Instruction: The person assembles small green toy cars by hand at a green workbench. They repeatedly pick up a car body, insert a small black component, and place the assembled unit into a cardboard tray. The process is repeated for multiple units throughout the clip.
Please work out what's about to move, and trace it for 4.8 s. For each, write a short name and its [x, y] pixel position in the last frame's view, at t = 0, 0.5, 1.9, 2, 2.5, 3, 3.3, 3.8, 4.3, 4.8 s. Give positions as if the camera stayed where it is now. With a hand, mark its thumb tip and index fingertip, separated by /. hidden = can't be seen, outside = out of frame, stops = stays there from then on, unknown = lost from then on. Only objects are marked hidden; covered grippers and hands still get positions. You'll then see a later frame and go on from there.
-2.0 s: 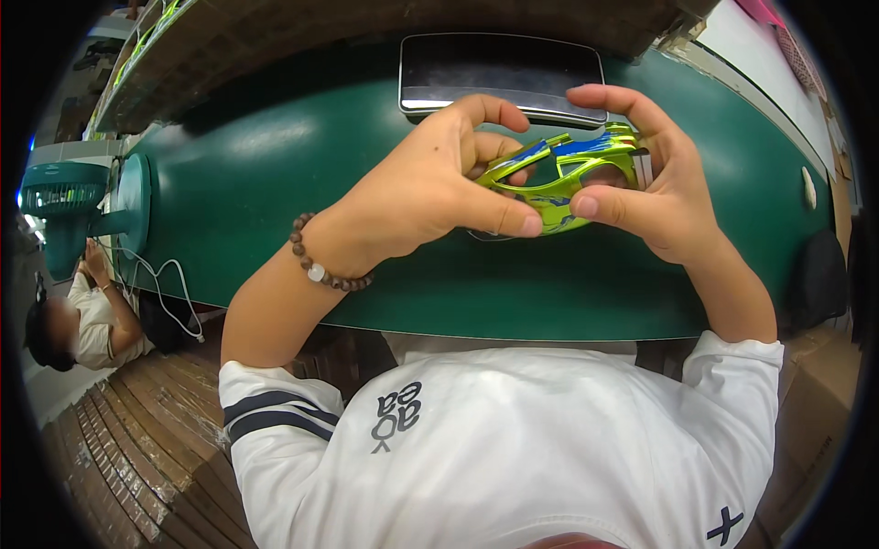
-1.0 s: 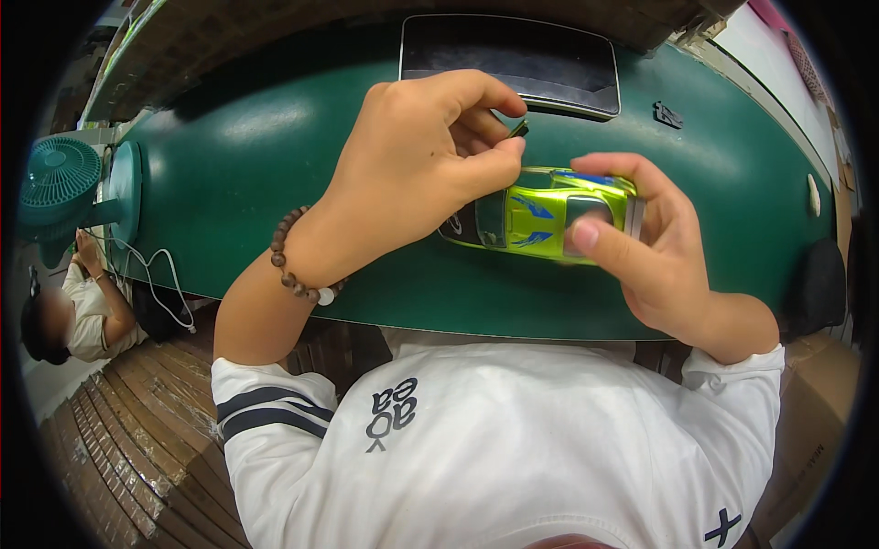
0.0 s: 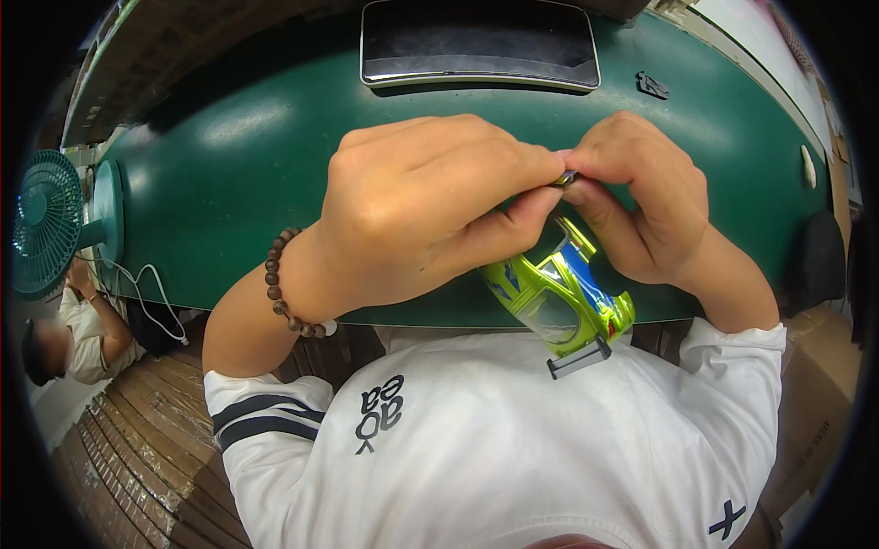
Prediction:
green toy car body: [552, 285] [548, 312] [535, 105] [552, 103] [539, 209] hidden hidden hidden hidden hidden
small black plastic part: [652, 85] [652, 85] [652, 85] [652, 85] [652, 85] [652, 85] [652, 85] [652, 85] [661, 103] [478, 173]
left hand: [520, 185]/[538, 164] [506, 200]/[516, 186] [512, 188]/[533, 128] [537, 228]/[535, 57] [510, 255]/[544, 120] unknown
right hand: [555, 185]/[560, 163] [542, 199]/[551, 182] [575, 196]/[615, 61] [574, 187]/[608, 65] [597, 246]/[574, 253] unknown

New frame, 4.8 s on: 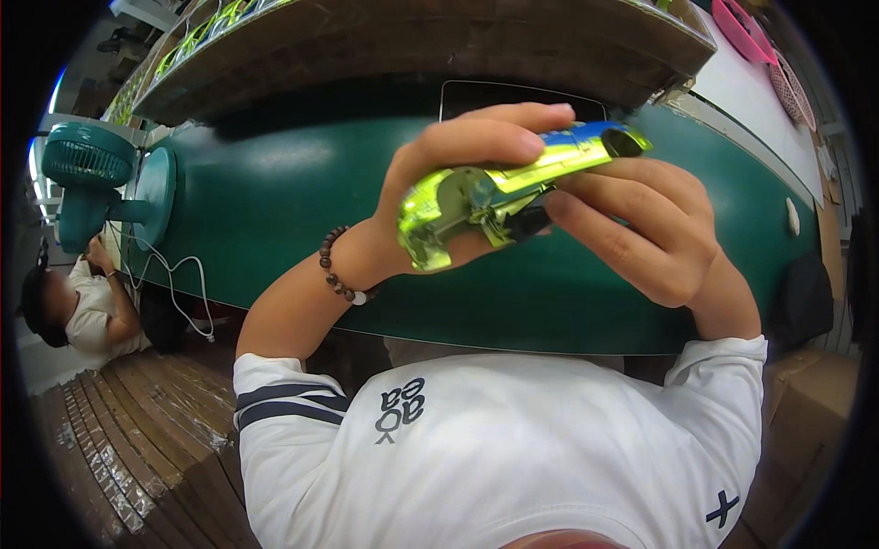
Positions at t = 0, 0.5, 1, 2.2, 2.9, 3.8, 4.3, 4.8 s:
green toy car body: [522, 183] [535, 196] [535, 195] [538, 149] [547, 190] [530, 150] [533, 160] [493, 120]
small black plastic part: [529, 221] [529, 223] [527, 221] [548, 187] hidden hidden hidden hidden
left hand: [540, 239]/[533, 140] [545, 240]/[558, 169] [546, 239]/[561, 161] [506, 184]/[523, 173] [525, 234]/[524, 211] [514, 192]/[521, 172] [520, 200]/[522, 182] [583, 269]/[545, 144]
right hand: [583, 228]/[566, 195] [583, 231]/[564, 195] [582, 237]/[558, 199] [568, 196]/[575, 173] [552, 238]/[570, 230] [545, 194]/[550, 178] [547, 194]/[551, 187] [526, 186]/[533, 164]

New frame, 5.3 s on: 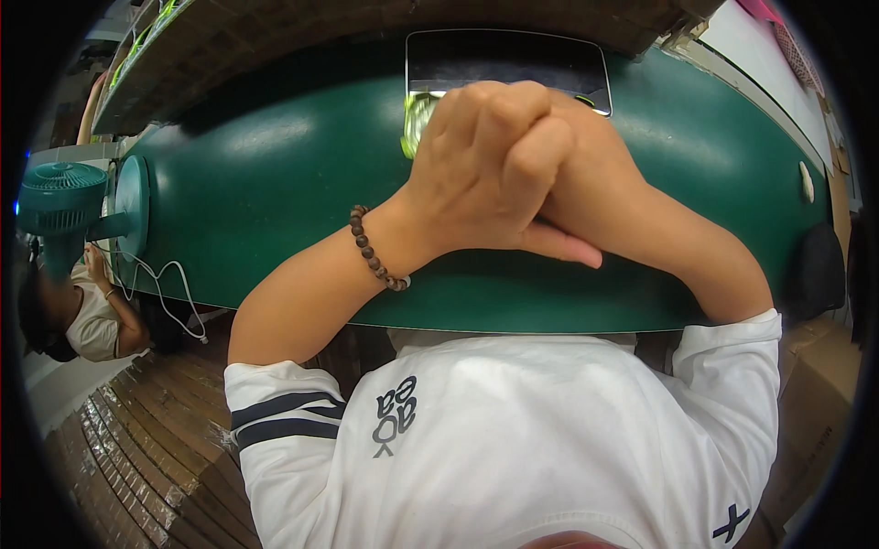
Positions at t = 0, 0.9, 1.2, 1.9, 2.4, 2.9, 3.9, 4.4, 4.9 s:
green toy car body: [423, 121] [515, 63] [482, 76] [438, 85] [476, 122] [515, 167] [520, 208] [571, 345] [553, 383]
left hand: [582, 256]/[569, 125] [468, 109]/[473, 92] [514, 128]/[522, 90] [561, 182]/[535, 121] [581, 256]/[517, 167] [558, 201]/[501, 89] [417, 107]/[457, 191] [574, 290]/[566, 298] [566, 322]/[556, 308]
right hand: [508, 170]/[510, 155] [511, 156]/[510, 147] [518, 161]/[508, 146] [495, 187]/[510, 186] [512, 196]/[496, 205] [505, 109]/[488, 121] [531, 298]/[535, 204] [583, 281]/[451, 215] [554, 324]/[486, 299]

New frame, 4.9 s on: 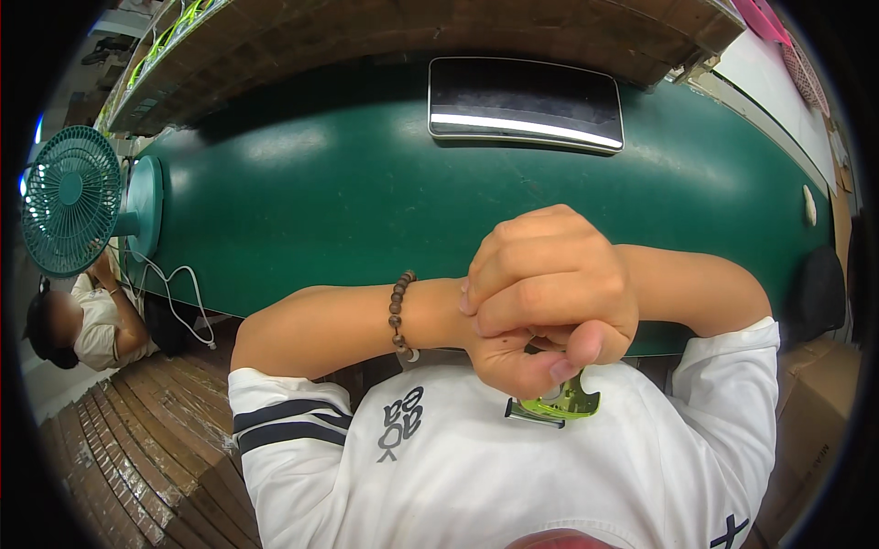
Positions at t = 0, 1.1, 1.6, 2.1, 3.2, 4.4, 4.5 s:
green toy car body: [560, 398] [558, 154] [558, 145] [567, 131] [546, 147] [533, 283] [533, 284]
left hand: [574, 343]/[564, 329] [554, 210]/[535, 161] [520, 173]/[526, 169] [504, 140]/[484, 104] [502, 134]/[478, 137] [547, 235]/[535, 209] [548, 235]/[536, 210]
right hand: [565, 345]/[501, 320] [575, 191]/[549, 140] [595, 178]/[560, 122] [591, 176]/[573, 105] [564, 201]/[567, 124] [553, 228]/[542, 170] [554, 229]/[544, 171]

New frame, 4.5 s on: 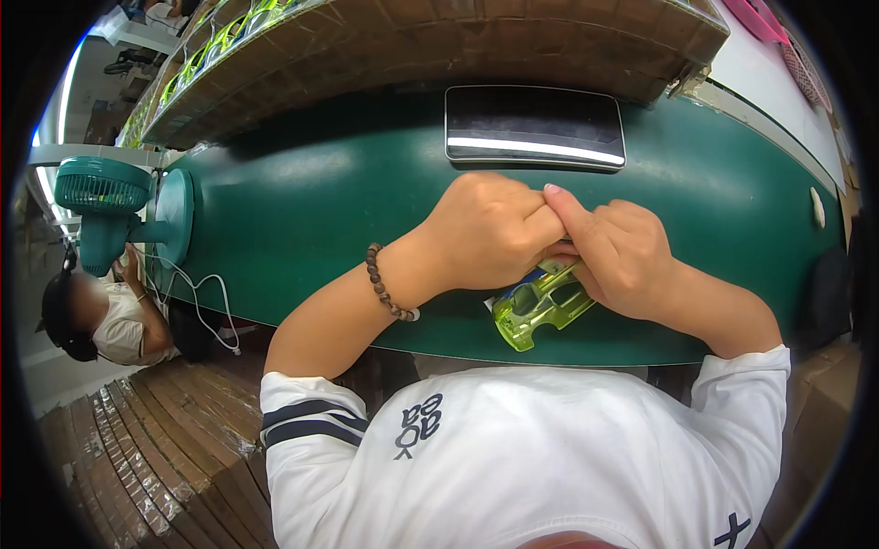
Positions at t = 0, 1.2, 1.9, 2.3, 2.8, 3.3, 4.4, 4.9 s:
green toy car body: [543, 296] [555, 230] [657, 168] [633, 295] [603, 336] [565, 241] [572, 206] [567, 166]
left hand: [557, 250]/[544, 226] [527, 191]/[531, 169] [544, 190]/[554, 139] [545, 241]/[574, 224] [553, 330]/[619, 298] [547, 288]/[559, 203] [541, 251]/[557, 168] [552, 241]/[546, 135]
right hand: [562, 244]/[550, 190] [592, 169]/[573, 163] [591, 188]/[555, 222] [579, 214]/[561, 206] [548, 282]/[534, 265] [684, 14]/[683, 20] outside [736, 15]/[733, 5]

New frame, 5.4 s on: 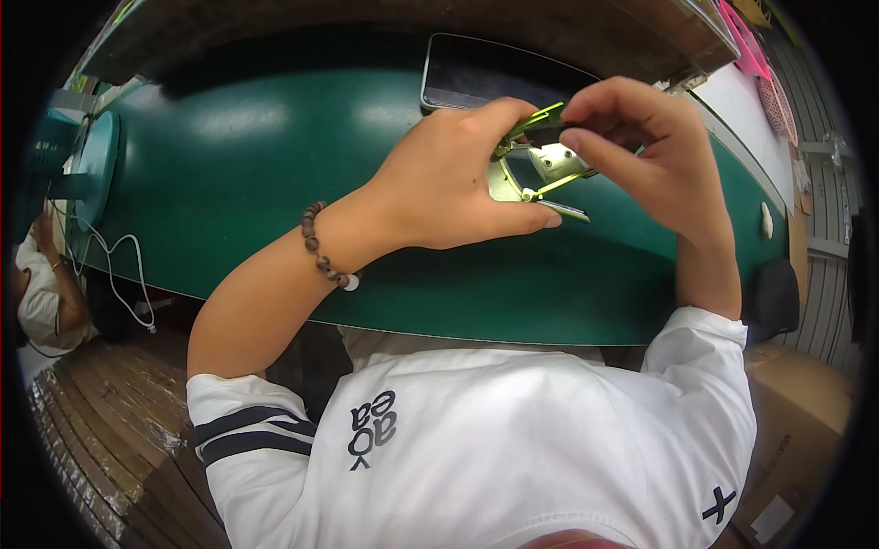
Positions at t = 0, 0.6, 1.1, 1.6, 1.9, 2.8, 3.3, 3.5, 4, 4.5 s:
green toy car body: [549, 158] [543, 173] [531, 176] [526, 176] [520, 171] [543, 160] [583, 93] [572, 101] [527, 253] [507, 289]
small black plastic part: [547, 135] [526, 145] [526, 141] hidden hidden hidden hidden hidden hidden hidden
left hand: [536, 221]/[534, 118] [530, 227]/[526, 137] [506, 153]/[519, 132] [501, 144]/[505, 129] [494, 138]/[495, 131] [476, 141]/[511, 124] [535, 125]/[498, 6] [526, 97]/[520, 40] [535, 191]/[550, 169] [532, 232]/[537, 215]
right hand: [573, 135]/[573, 122] [555, 143]/[551, 129] [545, 147]/[559, 125] [540, 148]/[546, 139] [538, 140]/[536, 131] [573, 159]/[512, 136] [561, 176]/[675, 50] [532, 201]/[626, 63] [542, 227]/[525, 140] [514, 254]/[516, 210]

